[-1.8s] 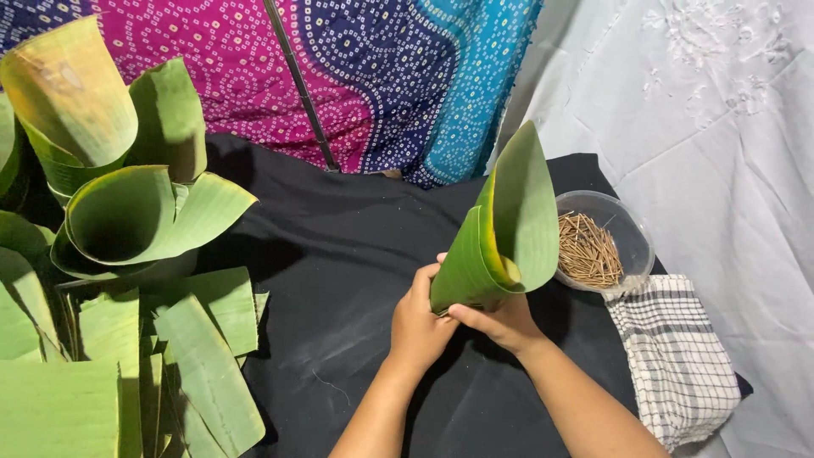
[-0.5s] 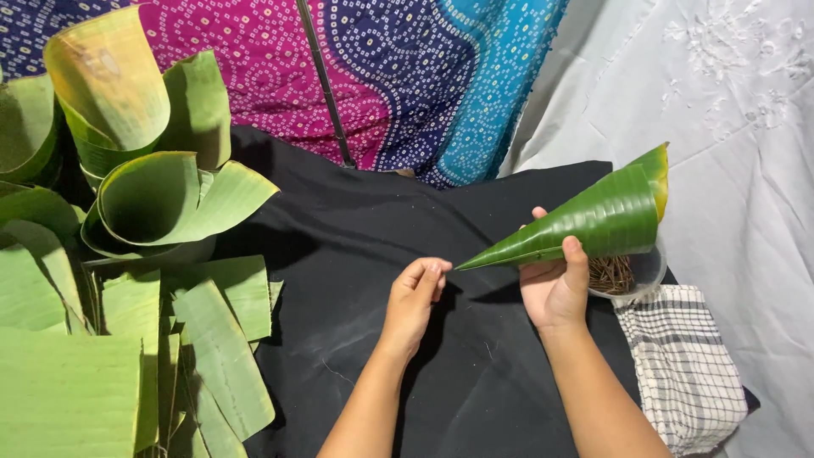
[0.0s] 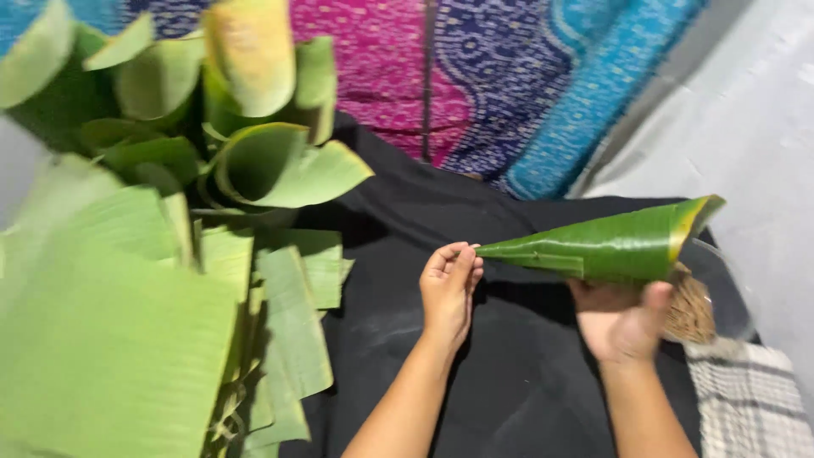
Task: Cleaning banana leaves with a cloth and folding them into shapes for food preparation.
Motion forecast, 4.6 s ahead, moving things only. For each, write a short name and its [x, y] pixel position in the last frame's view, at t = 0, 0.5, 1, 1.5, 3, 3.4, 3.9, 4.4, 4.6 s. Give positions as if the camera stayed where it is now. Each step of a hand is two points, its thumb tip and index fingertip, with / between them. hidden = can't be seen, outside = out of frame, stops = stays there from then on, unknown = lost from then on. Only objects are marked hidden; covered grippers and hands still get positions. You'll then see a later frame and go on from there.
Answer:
rolled green banana leaf cone: [608, 247] [541, 325] [535, 320] [469, 371] [173, 57] stops
bunch of stacked banana leaf sheets: [112, 356] [112, 356] [112, 356] [112, 356] [112, 356] [112, 356] [112, 356] [100, 322] [113, 307]
left hand: [466, 254]/[466, 246] [455, 250]/[456, 241] [433, 267]/[444, 256] [446, 322]/[375, 270] [153, 26]/outside [109, 407]/[102, 349] [242, 441]/[189, 355] [217, 416]/[211, 327] [184, 384]/[205, 332]
right hand: [659, 289]/[627, 242] [548, 285]/[526, 282] [534, 325]/[525, 307] [472, 337]/[476, 284] outside/[298, 16] [371, 272]/[359, 259] [263, 338]/[250, 334] [284, 373]/[294, 348] [304, 362]/[305, 330]

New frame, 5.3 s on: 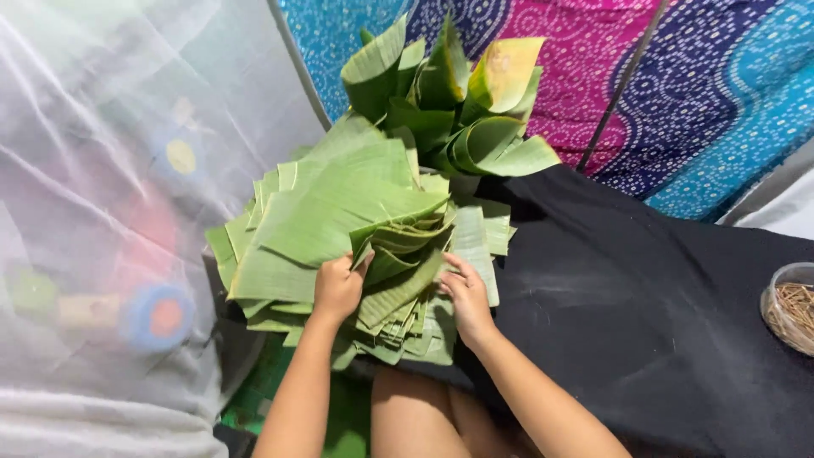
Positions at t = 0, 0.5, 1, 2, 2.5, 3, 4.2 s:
flat banana leaf sheet: [404, 290] [391, 303] [442, 302] [615, 347] [620, 374] [659, 378] [648, 334]
white checkered cloth: [794, 402] [794, 402] [794, 402] [794, 402] outside outside [666, 332]
bunch of stacked banana leaf sheets: [350, 210] [353, 215] [352, 223] [341, 234] stops
left hand: [367, 253]/[364, 269] [381, 264]/[373, 278] [358, 290]/[379, 261] [508, 366]/[513, 349] [517, 323]/[504, 290] [532, 328]/[537, 314] [529, 347]/[521, 305]
right hand: [444, 276]/[445, 255] [410, 286]/[413, 286] [504, 306]/[500, 302] [595, 385]/[584, 378] [792, 446]/outside outside [626, 310]/[627, 284]

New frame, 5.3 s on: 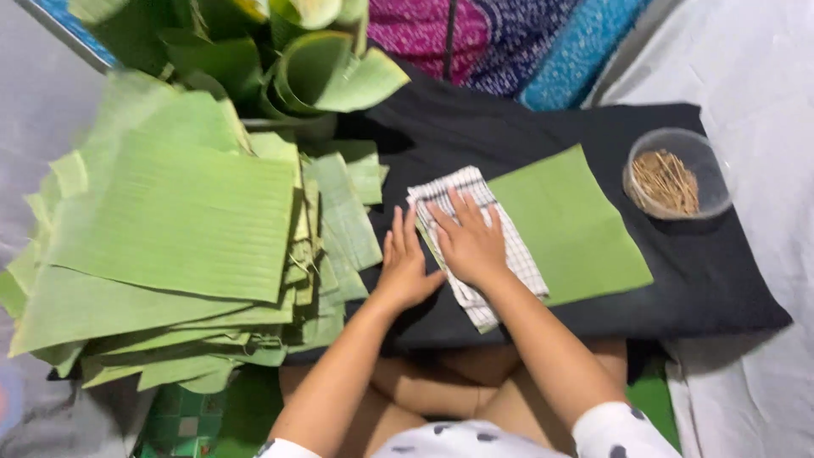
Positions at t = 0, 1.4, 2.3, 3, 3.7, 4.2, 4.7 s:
flat banana leaf sheet: [541, 235] [541, 235] [541, 235] [541, 235] [541, 235] [541, 235] [574, 254]
white checkered cloth: [476, 244] [508, 286] [567, 206] [593, 262] [549, 289] [632, 274] [708, 257]
left hand: [443, 275]/[412, 207] [441, 277]/[414, 209] [442, 280]/[426, 219] [443, 281]/[426, 219] [442, 273]/[432, 222] [485, 347]/[484, 289] [461, 279]/[474, 262]
right hand: [440, 232]/[429, 208] [459, 286]/[443, 254] [523, 185]/[518, 160] [543, 227]/[541, 192] [508, 277]/[495, 246] [590, 247]/[592, 215] [717, 245]/[719, 232]

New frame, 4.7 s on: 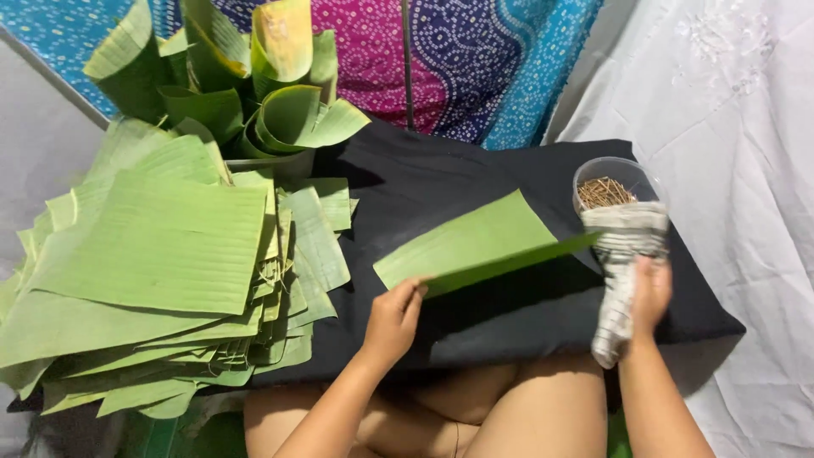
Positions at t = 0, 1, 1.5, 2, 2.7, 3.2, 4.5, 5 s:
flat banana leaf sheet: [481, 244] [448, 252] stops
white checkered cloth: [626, 267] [473, 311] [496, 269] [448, 301] [439, 300] [522, 266] [492, 310] [471, 311]
left hand: [420, 295]/[430, 279] [399, 291]/[386, 249] [410, 310]/[384, 270] [411, 317]/[386, 270] [408, 327]/[380, 273] [402, 344]/[383, 273] [403, 325]/[384, 269] [396, 328]/[390, 300]
right hand: [641, 262]/[642, 252] [448, 276]/[439, 254] [450, 250]/[445, 231] [400, 293]/[391, 264] [397, 287]/[386, 263] [475, 243]/[485, 219] [454, 306]/[441, 279] [426, 310]/[416, 289]

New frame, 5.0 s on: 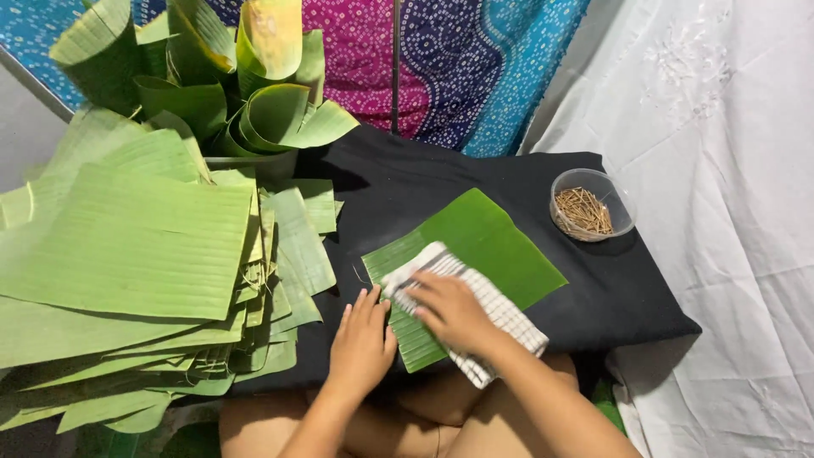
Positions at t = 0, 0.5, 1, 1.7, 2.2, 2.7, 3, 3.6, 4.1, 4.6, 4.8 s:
white checkered cloth: [464, 313] [456, 316] [443, 303] [488, 249] [445, 311] [501, 297] [449, 329] [491, 314] [480, 311] [446, 312] [431, 317]
left hand: [388, 331]/[382, 302] [389, 325]/[380, 306] [397, 322]/[382, 309] [399, 325]/[383, 315] [389, 324]/[385, 312] [391, 319]/[386, 313] [388, 318]/[383, 312] [401, 325]/[390, 312] [417, 341]/[420, 318] [465, 328]/[420, 280] [452, 333]/[402, 289]
right hand: [419, 313]/[408, 291] [417, 307]/[410, 274] [402, 291]/[398, 259] [451, 226]/[459, 201] [400, 297]/[395, 267] [458, 274]/[464, 247] [418, 335]/[411, 297] [453, 301]/[455, 269] [457, 277]/[472, 251] [505, 270]/[503, 246] [506, 270]/[505, 246]

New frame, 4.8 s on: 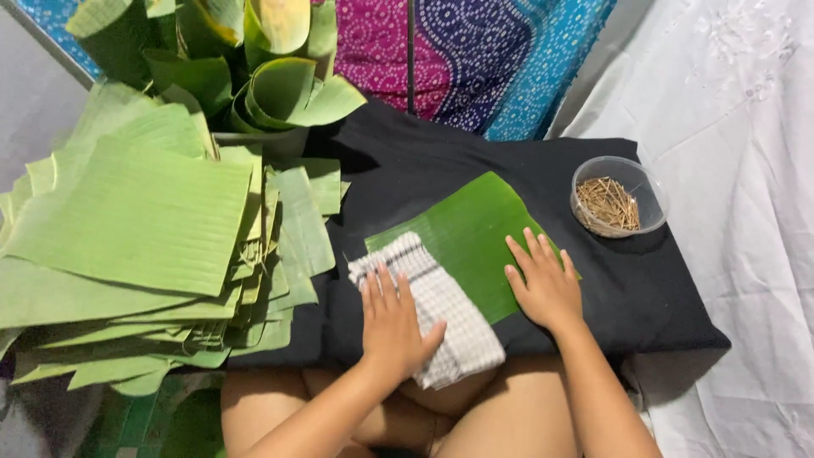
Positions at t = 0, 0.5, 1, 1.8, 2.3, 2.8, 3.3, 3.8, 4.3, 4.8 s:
white checkered cloth: [426, 309] [488, 271] [419, 308] [457, 308] [501, 235] [413, 306] [479, 275] [471, 318] [458, 310] [501, 259]
left hand: [445, 327]/[399, 279] [505, 275]/[478, 233] [431, 319]/[393, 273] [473, 324]/[431, 267] [516, 244]/[490, 198] [424, 316]/[388, 262] [495, 292]/[467, 228] [481, 326]/[462, 262] [480, 334]/[458, 266] [517, 260]/[487, 217]
right hand: [509, 266]/[511, 241] [522, 264]/[521, 248] [518, 267]/[523, 237] [523, 265]/[516, 238] [538, 265]/[526, 235] [535, 269]/[519, 240] [544, 275]/[533, 255] [567, 284]/[554, 265] [556, 271]/[546, 255] [567, 277]/[566, 238]

